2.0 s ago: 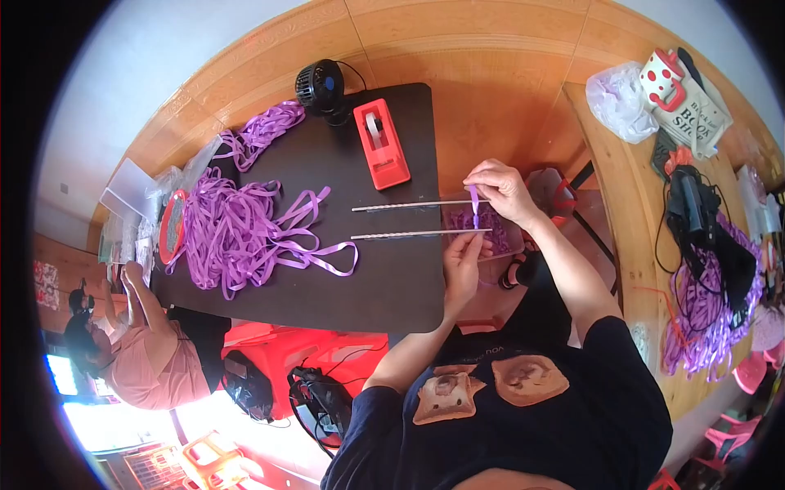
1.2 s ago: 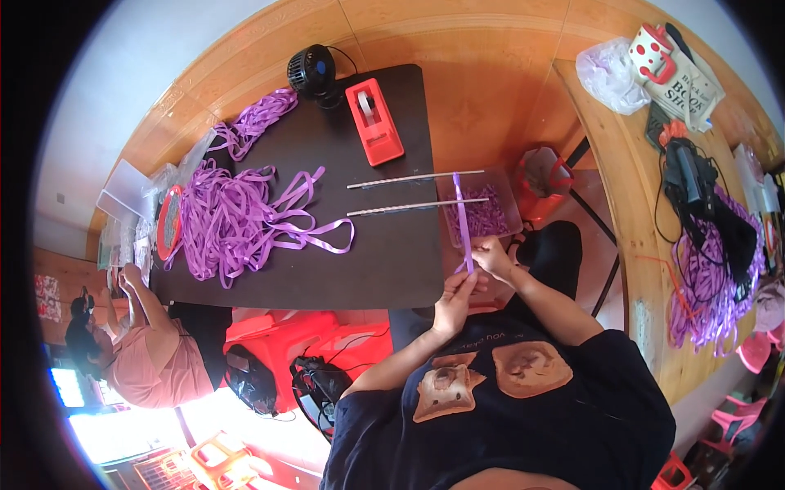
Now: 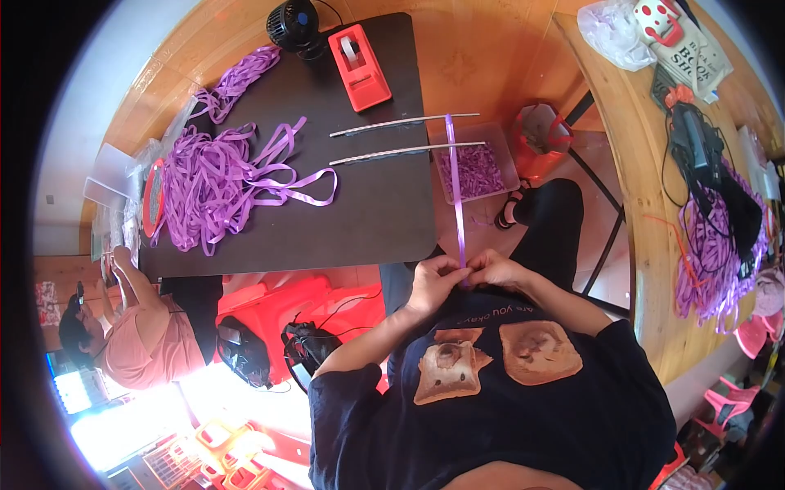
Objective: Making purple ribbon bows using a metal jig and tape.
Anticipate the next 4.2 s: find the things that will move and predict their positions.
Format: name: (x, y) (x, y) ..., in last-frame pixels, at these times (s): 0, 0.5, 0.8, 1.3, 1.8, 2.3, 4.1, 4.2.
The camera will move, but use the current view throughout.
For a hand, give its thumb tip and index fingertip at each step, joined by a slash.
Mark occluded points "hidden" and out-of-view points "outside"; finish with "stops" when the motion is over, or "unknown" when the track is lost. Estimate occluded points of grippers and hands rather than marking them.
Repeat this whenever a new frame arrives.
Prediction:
purple ribbon loop: (457, 196) (471, 191) (478, 196) (515, 218) (513, 219) (508, 222) (478, 132) (474, 128)
left hand: (466, 272)/(463, 270) (481, 207)/(481, 205) (471, 165)/(475, 160) (508, 174)/(514, 176) (500, 221)/(508, 225) (501, 226)/(506, 217) (481, 154)/(485, 147) (477, 152)/(481, 144)
right hand: (464, 285)/(467, 285) (481, 274)/(482, 273) (490, 255)/(494, 255) (531, 231)/(532, 225) (522, 206)/(514, 216) (509, 215)/(509, 232) (485, 112)/(475, 100) (477, 110)/(468, 98)

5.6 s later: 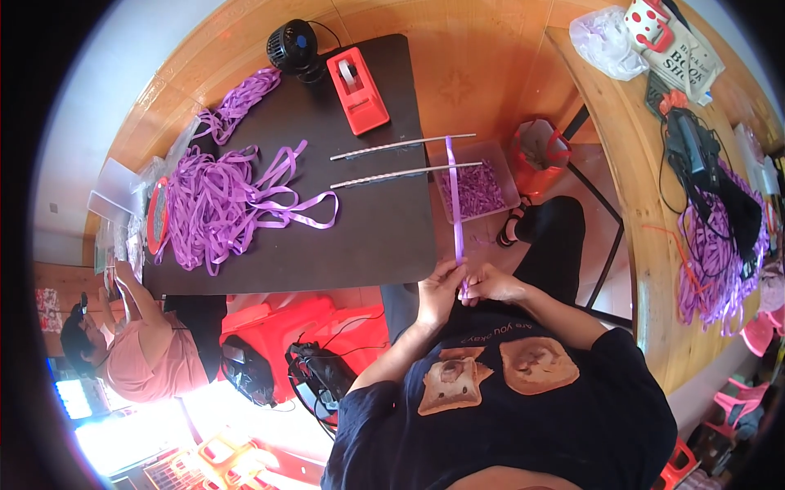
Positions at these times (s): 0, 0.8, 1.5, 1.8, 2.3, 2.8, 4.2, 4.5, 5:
purple ribbon loop: (456, 211) (458, 224) (466, 220) (464, 219) (462, 221) (459, 212) (451, 126) (451, 128) (439, 182)
left hand: (462, 269)/(464, 260) (463, 288)/(467, 274) (466, 228)/(473, 221) (464, 226)/(473, 219) (466, 235)/(473, 233) (462, 237)/(471, 239) (464, 181)/(466, 168) (460, 172)/(459, 158) (459, 196)/(471, 187)
right hand: (465, 294)/(464, 298) (463, 315)/(466, 312) (474, 313)/(474, 311) (477, 312)/(477, 310) (479, 302)/(478, 301) (469, 221)/(458, 207) (449, 103)/(444, 105) (442, 111)/(443, 115) (466, 179)/(472, 175)

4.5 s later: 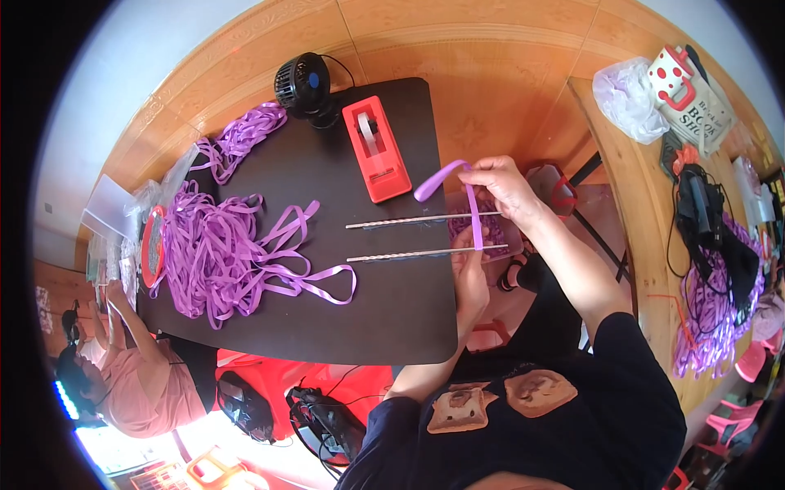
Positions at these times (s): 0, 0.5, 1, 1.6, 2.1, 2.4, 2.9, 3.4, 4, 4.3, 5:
purple ribbon loop: (471, 194) (463, 264) (489, 274) (491, 281) (502, 278) (531, 273) (534, 324) (525, 315) (516, 312) (529, 315) (499, 217)
left hand: (477, 241)/(477, 225) (477, 269)/(489, 260) (477, 259)/(486, 248) (480, 237)/(476, 229) (498, 239)/(498, 238) (523, 283)/(524, 285) (519, 299)/(519, 293) (517, 300)/(517, 294) (511, 307)/(519, 313) (503, 307)/(510, 311) (498, 242)/(502, 233)
right hand: (464, 174)/(464, 178) (499, 279)/(505, 274) (501, 327)/(497, 321) (501, 329)/(500, 325) (533, 306)/(527, 295) (548, 271)/(538, 264) (524, 285)/(524, 297) (522, 285)/(532, 299) (522, 303)/(524, 302) (531, 299)/(533, 289) (501, 193)/(498, 185)

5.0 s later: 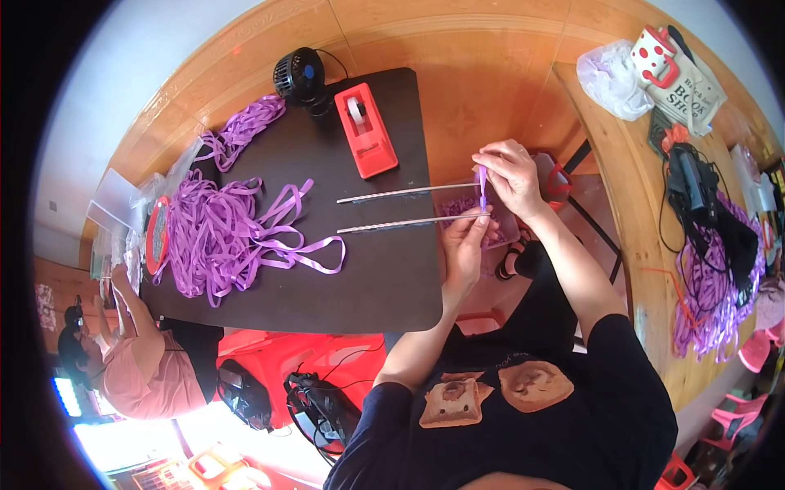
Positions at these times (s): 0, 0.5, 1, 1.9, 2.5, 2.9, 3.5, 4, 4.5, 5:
purple ribbon loop: (483, 191) (462, 202) (462, 248) (460, 262) (465, 268) (462, 258) (463, 251) (463, 254) (467, 260) (453, 155)
left hand: (484, 216)/(488, 208) (463, 223)/(469, 216) (472, 305)/(475, 301) (468, 333)/(464, 331) (469, 285)/(472, 278) (461, 276)/(473, 274) (462, 278)/(476, 277) (461, 290)/(475, 290) (462, 296)/(483, 286) (468, 229)/(474, 217)
right hand: (485, 168)/(480, 159) (449, 205)/(446, 203) (460, 297)/(459, 299) (463, 346)/(463, 348) (470, 354)/(469, 350) (480, 333)/(476, 330) (491, 276)/(478, 261) (474, 270)/(463, 260) (475, 242)/(464, 229) (448, 127)/(442, 133)

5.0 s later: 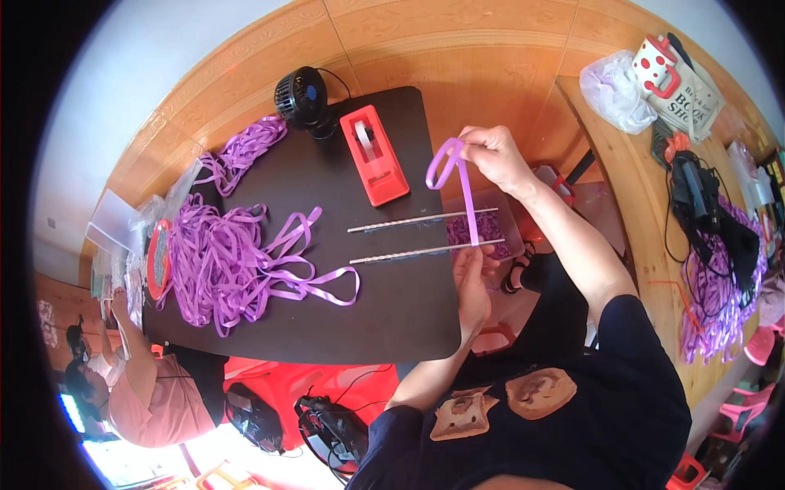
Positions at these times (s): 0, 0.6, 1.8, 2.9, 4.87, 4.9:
purple ribbon loop: (464, 178) (469, 230) (473, 255) (474, 256) (464, 223) (465, 223)
left hand: (479, 252)/(485, 239) (471, 222)/(470, 210) (484, 294)/(486, 282) (480, 318)/(483, 317) (470, 232)/(471, 222) (471, 232)/(472, 222)
right hand: (459, 150)/(453, 156) (464, 218)/(461, 225) (490, 331)/(488, 315) (484, 298)/(481, 296) (476, 253)/(467, 243) (474, 252)/(466, 244)

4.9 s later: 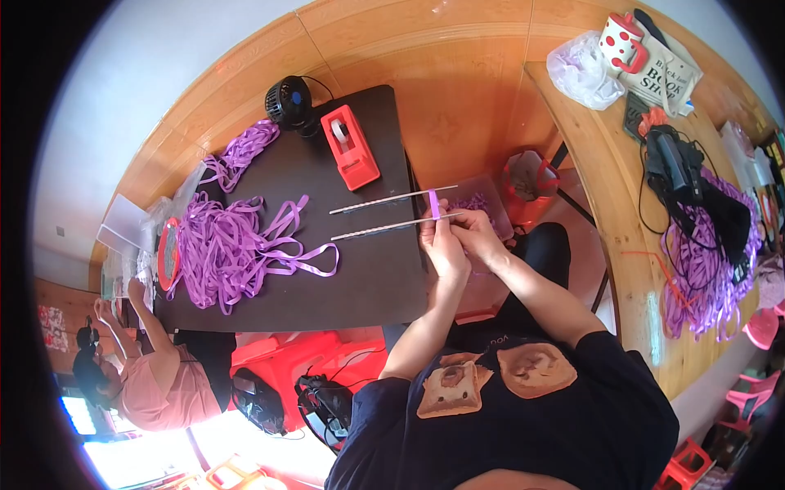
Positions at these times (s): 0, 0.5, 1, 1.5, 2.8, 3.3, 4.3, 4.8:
piece of clear tape: hidden hidden hidden hidden (361, 167) (391, 160) hidden hidden
left hand: (440, 212)/(441, 203) (439, 223)/(443, 219) (408, 217)/(441, 225) (398, 216)/(446, 221) (401, 217)/(452, 209) (400, 217)/(449, 215) unknown
right hand: (443, 230)/(435, 223) (437, 227)/(433, 234) (431, 228)/(428, 234) (442, 228)/(440, 238) (364, 174)/(367, 180) (402, 171)/(406, 172) (446, 202)/(454, 206) (438, 206)/(455, 207)

